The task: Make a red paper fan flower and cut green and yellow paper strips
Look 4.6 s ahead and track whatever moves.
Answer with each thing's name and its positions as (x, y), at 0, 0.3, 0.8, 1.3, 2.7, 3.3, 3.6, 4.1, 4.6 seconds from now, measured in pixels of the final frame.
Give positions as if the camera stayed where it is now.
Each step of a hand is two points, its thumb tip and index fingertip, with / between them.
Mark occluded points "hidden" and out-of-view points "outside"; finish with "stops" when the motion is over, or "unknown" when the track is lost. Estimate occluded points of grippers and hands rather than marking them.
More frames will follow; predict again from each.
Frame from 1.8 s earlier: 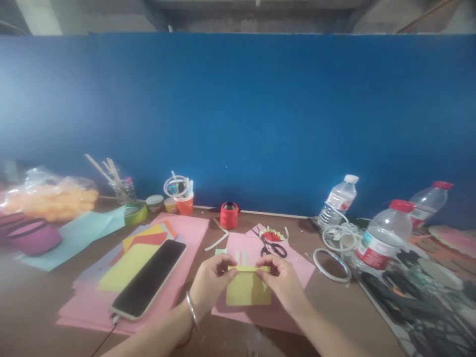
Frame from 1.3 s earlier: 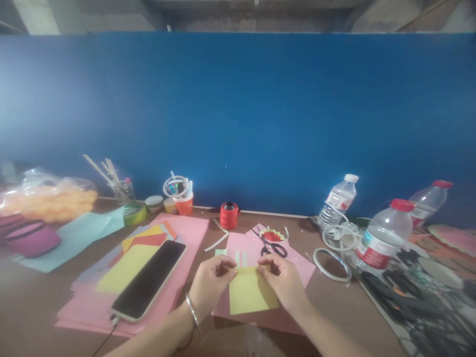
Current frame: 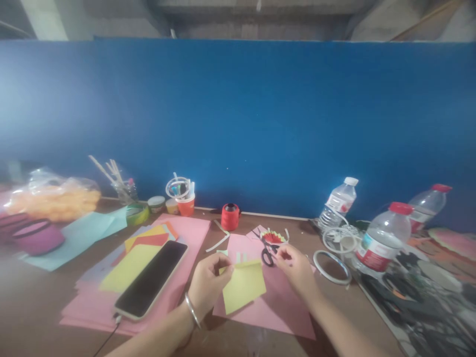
small yellow paper sheet: (244, 285) (246, 291) (247, 299) (258, 276) (251, 281) (247, 301) (261, 276) (252, 291) (247, 282)
left hand: (232, 270)/(233, 274) (237, 277)/(241, 274) (236, 284)/(240, 288) (221, 262)/(226, 261) (235, 269)/(235, 279) (231, 283)/(235, 286) (222, 265)/(224, 267) (239, 274)/(241, 273) (238, 274)/(240, 260)
right hand: (276, 259)/(275, 263) (254, 277)/(249, 283) (248, 285)/(247, 296) (266, 264)/(265, 274) (267, 262)/(262, 256) (252, 279)/(251, 285) (268, 258)/(267, 264) (257, 271)/(255, 265) (258, 269)/(255, 270)

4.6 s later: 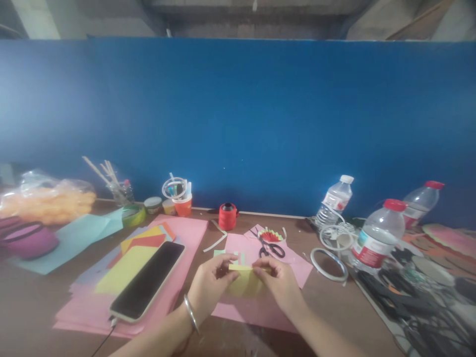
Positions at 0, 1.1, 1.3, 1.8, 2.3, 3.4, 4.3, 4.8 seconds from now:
small yellow paper sheet: (245, 281) (245, 281) (246, 291) (244, 284) (245, 291) (247, 300) (246, 293) (245, 294)
left hand: (236, 273)/(237, 259) (240, 272)/(241, 271) (239, 273)/(241, 271) (239, 273)/(240, 270) (238, 272)/(240, 276) (243, 282)/(247, 290) (235, 276)/(240, 274) (224, 276)/(228, 280)
right hand: (255, 267)/(253, 268) (249, 278)/(247, 271) (250, 274)/(249, 277) (250, 278)/(247, 278) (254, 277)/(250, 282) (251, 282)/(250, 285) (252, 275)/(246, 281) (255, 277)/(251, 283)

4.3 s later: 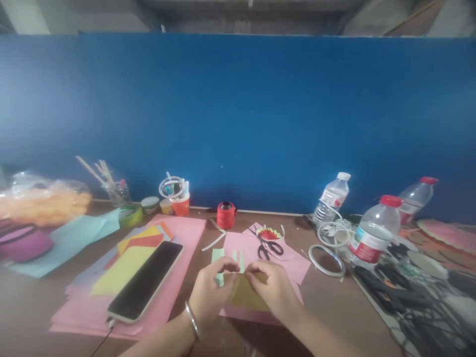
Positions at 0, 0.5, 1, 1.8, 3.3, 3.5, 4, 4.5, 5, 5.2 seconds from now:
small yellow paper sheet: (245, 292) (244, 293) (244, 288) (241, 274) (231, 312) (230, 315) (230, 316) (227, 321) stops
left hand: (233, 275)/(238, 273) (222, 275)/(226, 279) (236, 275)/(241, 281) (227, 265)/(231, 272) (242, 278)/(240, 285) (242, 282)/(240, 289) stops
right hand: (250, 274)/(245, 280) (254, 275)/(250, 282) (252, 273)/(248, 275) (271, 256)/(272, 262) (245, 280)/(246, 281) (244, 280)/(246, 284) (242, 283)/(247, 287) (240, 288)/(246, 289) (241, 286)/(246, 289) (242, 283)/(247, 286)

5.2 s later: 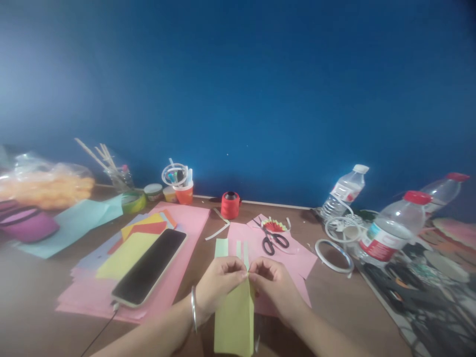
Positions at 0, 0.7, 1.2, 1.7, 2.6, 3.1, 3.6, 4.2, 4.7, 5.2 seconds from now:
small yellow paper sheet: (234, 313) (239, 310) (239, 311) (240, 312) (247, 299) (252, 294) (254, 296) (252, 293) stops
left hand: (250, 275)/(246, 282) (247, 269)/(244, 281) (248, 272)/(244, 284) (249, 268)/(245, 281) (242, 282)/(254, 278) (241, 302)/(255, 275) (243, 304)/(255, 277) (239, 298)/(253, 274) stops
right hand: (247, 275)/(252, 278) (248, 273)/(252, 278) (249, 274)/(253, 278) (249, 273)/(251, 276) (261, 279)/(248, 274) (264, 280)/(249, 268) (263, 282)/(250, 269) (264, 281)/(252, 271) stops

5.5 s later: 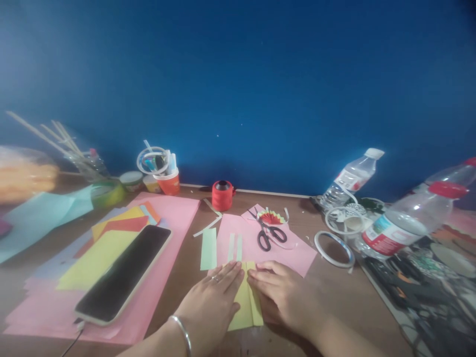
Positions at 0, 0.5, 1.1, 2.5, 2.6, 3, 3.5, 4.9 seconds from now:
small yellow paper sheet: (243, 296) (243, 295) (242, 293) (237, 284) stops
left hand: (230, 301)/(247, 272) (231, 301)/(247, 273) (229, 298)/(245, 270) (226, 282)/(245, 264) (229, 287)/(244, 261) (229, 290)/(242, 261) (230, 291)/(242, 261) (232, 293)/(242, 260)

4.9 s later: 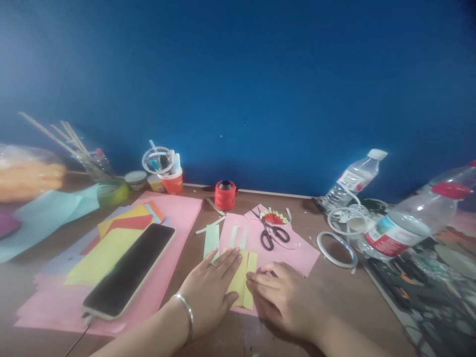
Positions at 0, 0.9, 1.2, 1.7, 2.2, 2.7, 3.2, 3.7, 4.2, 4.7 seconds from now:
small yellow paper sheet: (241, 280) (242, 278) (244, 277) (241, 312) (241, 320) (237, 320) (238, 328) (240, 330) (243, 329) (247, 296)
left hand: (235, 291)/(245, 258) (236, 289)/(245, 256) (244, 306)/(249, 272) (248, 284)/(250, 283) (247, 281)/(248, 286) (247, 283)/(246, 289) (249, 289)/(249, 294) (248, 287)/(249, 294) (248, 278)/(248, 288) (239, 282)/(254, 270)
right hand: (261, 294)/(247, 284) (255, 309)/(250, 287) (256, 297)/(255, 295) (260, 279)/(262, 287) (251, 284)/(254, 284) (249, 285)/(253, 287) (251, 292)/(255, 290) (251, 291)/(254, 290) (251, 283)/(255, 284) (269, 281)/(258, 282)

